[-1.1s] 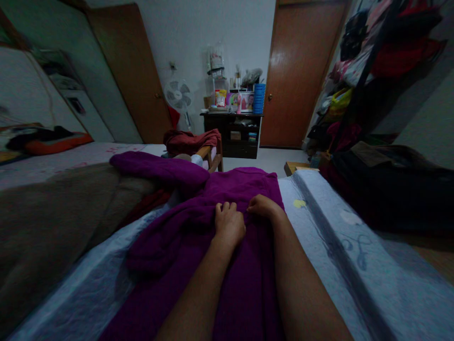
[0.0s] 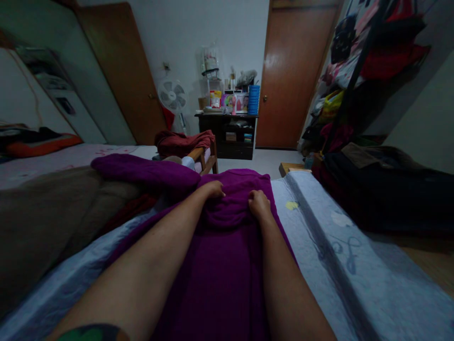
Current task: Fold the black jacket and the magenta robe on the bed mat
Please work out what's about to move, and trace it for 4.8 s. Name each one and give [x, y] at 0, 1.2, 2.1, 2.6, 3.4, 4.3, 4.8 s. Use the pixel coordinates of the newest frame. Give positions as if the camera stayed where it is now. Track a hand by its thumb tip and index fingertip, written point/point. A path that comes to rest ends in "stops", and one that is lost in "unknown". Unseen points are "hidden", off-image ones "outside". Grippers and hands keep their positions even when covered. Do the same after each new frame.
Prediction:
left hand: [224, 196]/[223, 194] [235, 230]/[241, 219] [240, 226]/[244, 225] stops

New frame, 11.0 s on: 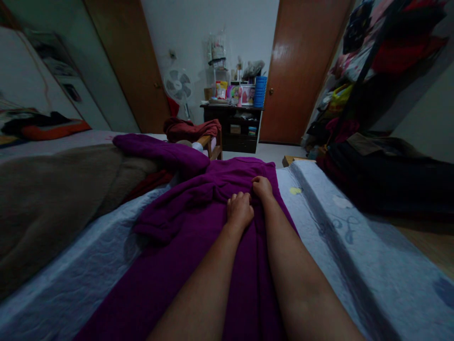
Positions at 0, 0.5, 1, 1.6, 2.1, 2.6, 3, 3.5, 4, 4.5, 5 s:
left hand: [248, 206]/[249, 202] [248, 206]/[249, 202] [248, 205]/[250, 202] [249, 206]/[251, 203] [250, 207]/[253, 203] [252, 208]/[255, 198] [253, 208]/[257, 198] [255, 211]/[260, 198] [246, 205]/[251, 197] [239, 199]/[242, 196] [234, 204]/[240, 198]
right hand: [255, 184]/[250, 181] [255, 183]/[250, 181] [254, 185]/[253, 180] [269, 169]/[265, 167] [269, 165]/[269, 165] [272, 168]/[277, 164] [269, 181]/[275, 179] [271, 175]/[272, 175] [254, 177]/[259, 171] [257, 181]/[257, 177] [249, 212]/[255, 197]

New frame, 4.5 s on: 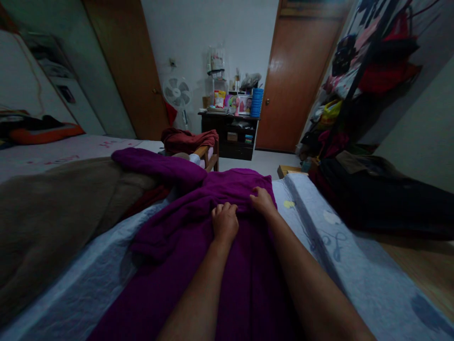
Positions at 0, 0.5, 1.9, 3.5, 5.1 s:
magenta robe: [209, 233] [210, 237] [202, 257] [207, 250] [214, 249]
left hand: [234, 214]/[238, 210] [229, 219]/[236, 213] [158, 228]/[154, 229] [178, 231]/[173, 209] [230, 205]/[228, 199]
right hand: [252, 195]/[252, 190] [244, 227]/[250, 211] [244, 229]/[251, 213] [233, 218]/[226, 216] [316, 339]/[305, 274]

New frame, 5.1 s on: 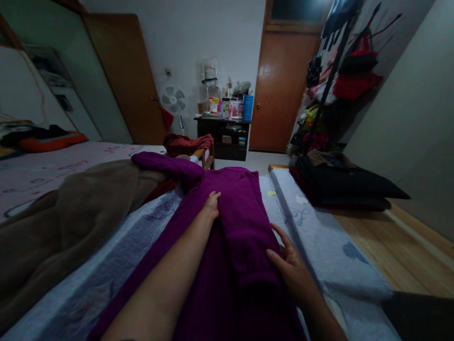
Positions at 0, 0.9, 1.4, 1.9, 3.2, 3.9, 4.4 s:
magenta robe: [212, 219] [215, 220] [214, 221] [214, 223] [213, 226] [215, 214] [215, 209]
left hand: [223, 192]/[222, 189] [234, 199]/[231, 192] [238, 224]/[225, 211] [244, 254]/[225, 226] [244, 270]/[244, 256] [254, 214]/[248, 199] [255, 215]/[250, 201]
right hand: [267, 248]/[269, 225] [272, 280]/[267, 260] [264, 290]/[267, 263] [270, 293]/[269, 264] [254, 268]/[249, 250] [258, 189]/[254, 189] unknown

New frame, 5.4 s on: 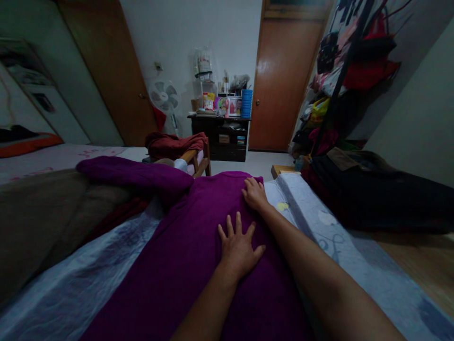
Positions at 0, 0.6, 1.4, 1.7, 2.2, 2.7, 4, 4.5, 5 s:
right hand: [244, 189]/[245, 180] [238, 196]/[244, 187] [253, 188]/[249, 187] [251, 187]/[254, 181] [247, 187]/[254, 182] [247, 194]/[243, 193] [256, 197]/[259, 200] [281, 194]/[279, 197] [242, 192]/[248, 183]

